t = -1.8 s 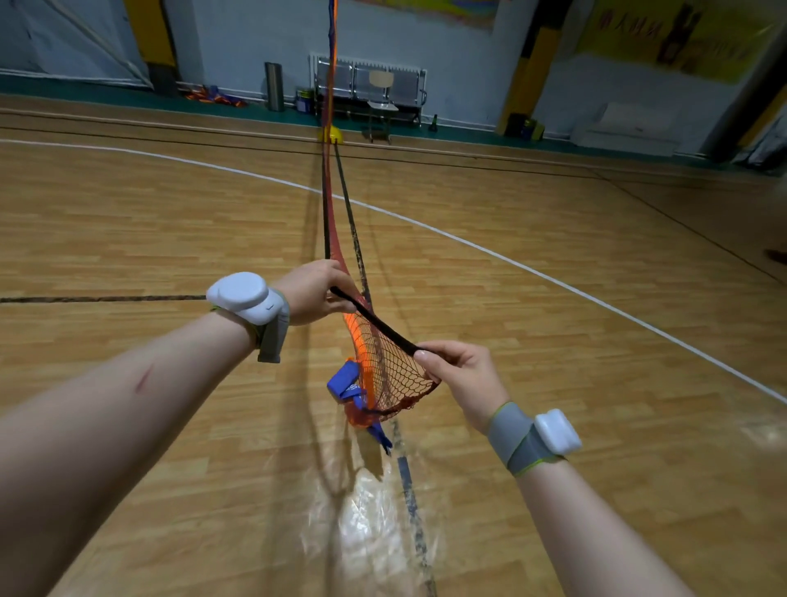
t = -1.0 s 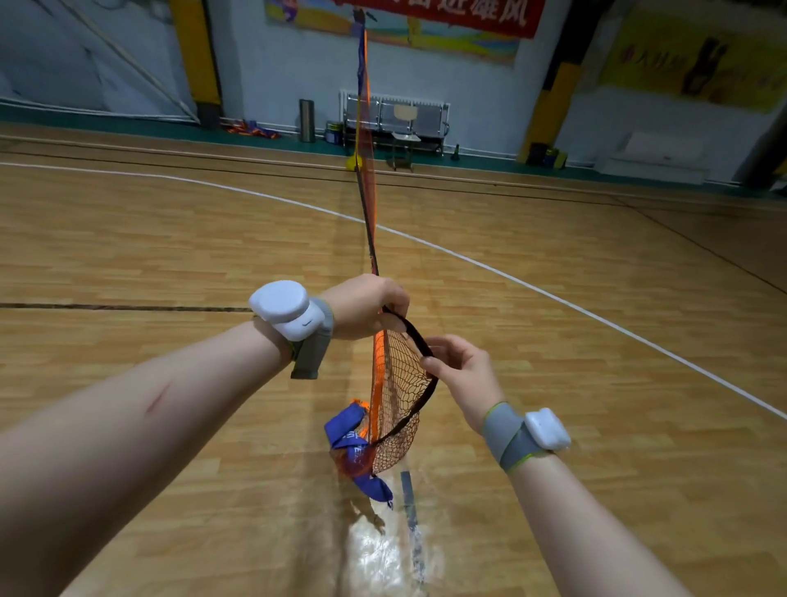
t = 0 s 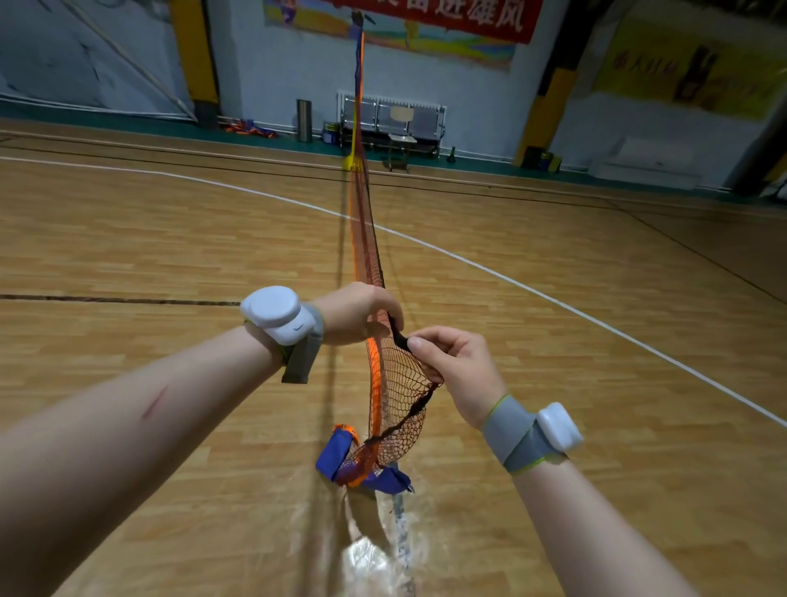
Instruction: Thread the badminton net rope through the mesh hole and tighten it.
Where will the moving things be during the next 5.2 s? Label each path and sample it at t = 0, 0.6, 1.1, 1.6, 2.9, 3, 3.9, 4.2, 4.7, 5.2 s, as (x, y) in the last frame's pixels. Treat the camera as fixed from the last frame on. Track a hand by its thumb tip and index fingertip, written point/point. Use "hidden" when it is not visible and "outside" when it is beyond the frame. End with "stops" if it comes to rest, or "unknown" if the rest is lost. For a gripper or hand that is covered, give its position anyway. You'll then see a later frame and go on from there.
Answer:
badminton net with blue sleeves: (396, 379) (326, 420) (300, 447) (326, 493) outside outside outside outside hidden hidden
left hand: (385, 330)/(400, 326) (315, 359)/(319, 358) (265, 364)/(270, 359) (342, 420)/(371, 399) (318, 495)/(337, 480) (329, 552)/(382, 511) outside outside outside unknown
right hand: (408, 341)/(404, 343) (346, 405)/(351, 407) (369, 451)/(363, 462) (369, 477)/(365, 494) outside outside outside outside unknown

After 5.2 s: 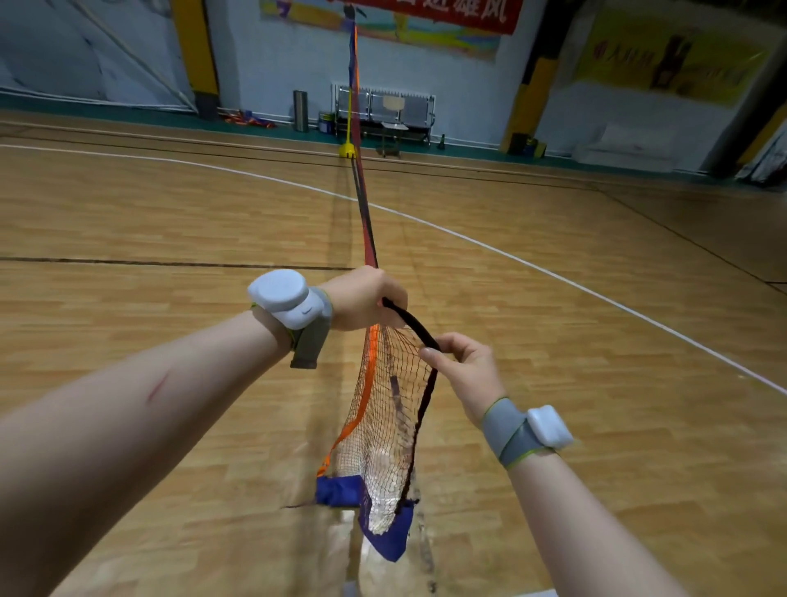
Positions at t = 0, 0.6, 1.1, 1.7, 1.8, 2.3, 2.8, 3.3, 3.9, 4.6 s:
badminton net with blue sleeves: (393, 375) (399, 393) (388, 413) (344, 438) (339, 452) (328, 502) (373, 578) outside outside outside
left hand: (401, 317)/(400, 317) (374, 320)/(378, 316) (390, 355)/(406, 351) (343, 375)/(344, 369) (328, 381)/(330, 376) (306, 393)/(313, 391) (381, 480)/(406, 463) (315, 506)/(318, 499) (222, 548)/(227, 538) outside
right hand: (419, 352)/(422, 349) (440, 380)/(435, 374) (405, 381)/(398, 373) (384, 437)/(398, 444) (385, 452)/(401, 462) (369, 487)/(363, 488) (404, 505)/(397, 507) (355, 569)/(366, 580) outside outside

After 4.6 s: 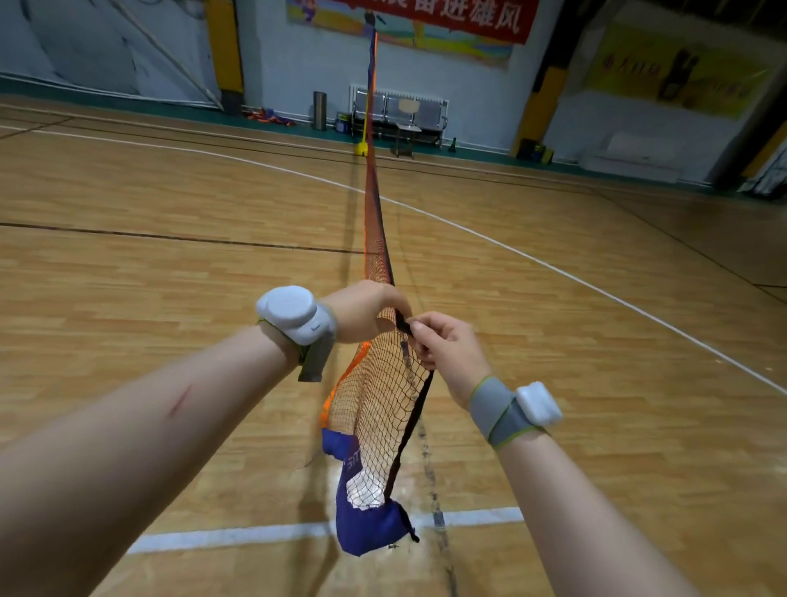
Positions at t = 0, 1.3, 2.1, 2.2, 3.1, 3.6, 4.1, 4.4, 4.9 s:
badminton net with blue sleeves: (387, 369) (318, 394) (343, 455) (349, 467) (344, 492) (327, 532) outside outside outside
left hand: (392, 323)/(411, 313) (338, 325)/(335, 324) (321, 360)/(331, 356) (337, 388)/(358, 379) (346, 420)/(345, 417) (293, 419)/(292, 422) (373, 545)/(399, 512) (381, 569)/(389, 547) outside/(408, 577)
right hand: (413, 326)/(404, 331) (335, 407)/(344, 390) (365, 441)/(359, 427) (362, 447)/(358, 432) (373, 487)/(378, 484) (380, 532)/(380, 542) (387, 584)/(382, 585) outside outside

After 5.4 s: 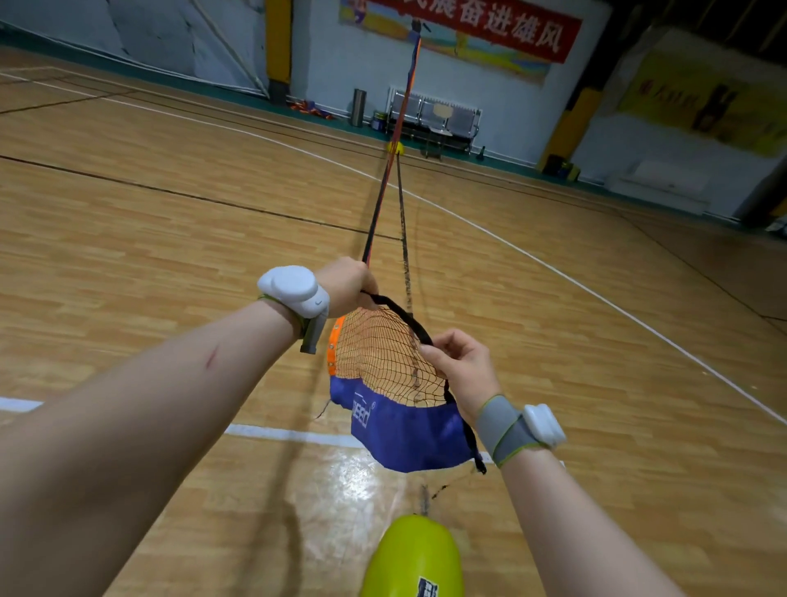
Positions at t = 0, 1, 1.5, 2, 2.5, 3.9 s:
badminton net with blue sleeves: (379, 345) (364, 363) (341, 387) (372, 432) (361, 412) (312, 441)
left hand: (375, 300)/(376, 298) (365, 319)/(371, 317) (337, 338)/(344, 334) (375, 397)/(369, 402) (354, 382)/(353, 393) (281, 420)/(286, 433)
right hand: (418, 349)/(426, 350) (388, 389)/(398, 390) (378, 396)/(408, 403) (378, 410)/(397, 409) (383, 446)/(391, 414) (376, 508)/(371, 511)

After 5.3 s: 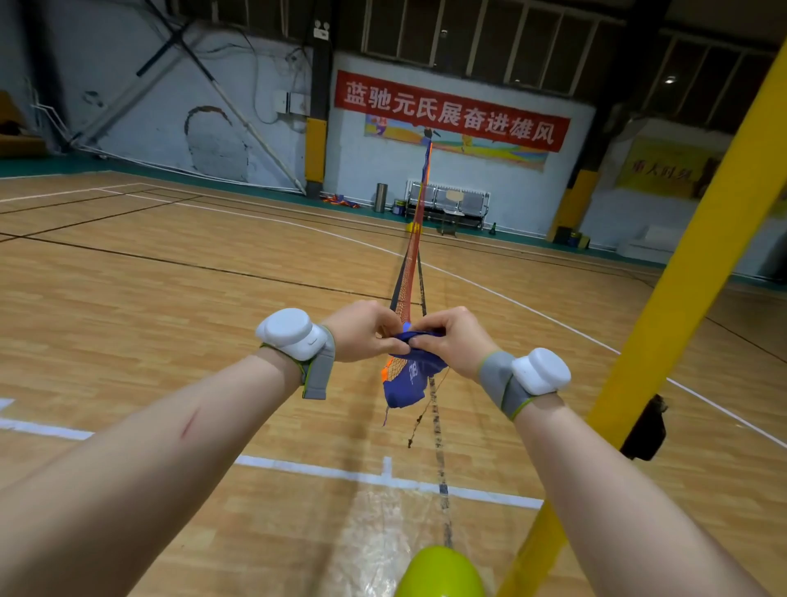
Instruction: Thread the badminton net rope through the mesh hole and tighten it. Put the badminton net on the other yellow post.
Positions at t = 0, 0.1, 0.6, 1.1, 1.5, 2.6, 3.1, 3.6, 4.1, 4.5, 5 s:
badminton net with blue sleeves: (408, 335) (409, 337) (414, 322) (455, 280) (503, 236) (688, 62) outside (769, 10) outside outside outside
left hand: (408, 343)/(399, 342) (412, 341)/(402, 342) (405, 300)/(398, 310) (434, 260)/(435, 260) (461, 197)/(473, 200) outside outside outside outside outside outside
right hand: (413, 337)/(404, 335) (416, 336)/(407, 336) (431, 302)/(448, 312) (467, 265)/(469, 262) (498, 197)/(502, 205) outside outside outside outside outside outside

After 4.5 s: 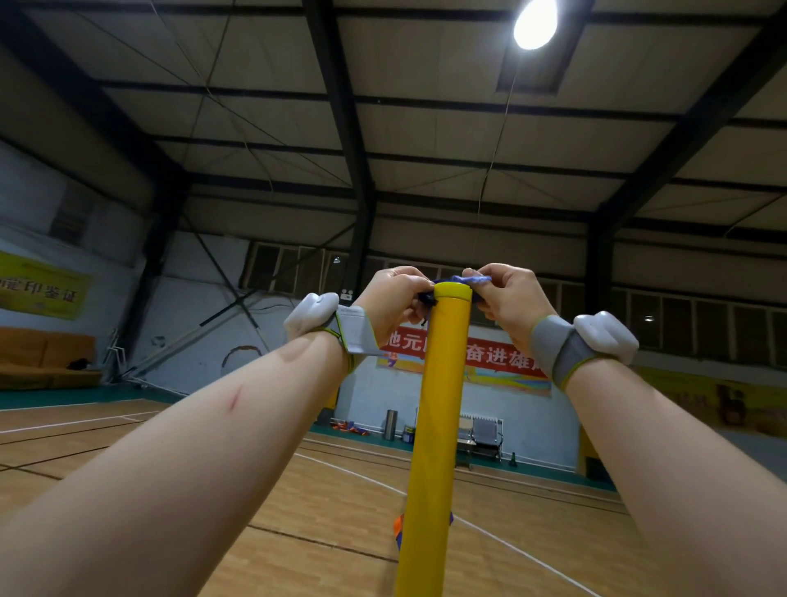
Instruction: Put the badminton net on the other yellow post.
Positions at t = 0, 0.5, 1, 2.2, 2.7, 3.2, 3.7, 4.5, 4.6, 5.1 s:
badminton net with blue sleeves: (465, 281) (454, 285) (462, 293) (446, 330) (440, 345) (439, 347) (444, 352) (441, 371) stops
left hand: (429, 286)/(433, 291) (455, 288)/(442, 297) (450, 304)/(436, 315) (429, 318)/(427, 337) (420, 353)/(432, 354) (419, 349)/(421, 366) (436, 317)/(429, 330) (419, 374)/(418, 386) (422, 374)/(417, 387) (434, 323)/(434, 339)
right hand: (462, 271)/(461, 287) (461, 282)/(469, 282) (472, 295)/(481, 297) (467, 324)/(461, 340) (461, 355)/(455, 367) (459, 310)/(456, 325) (459, 324)/(457, 337) (451, 374)/(458, 390) (460, 349)/(465, 363) (462, 333)/(461, 338)

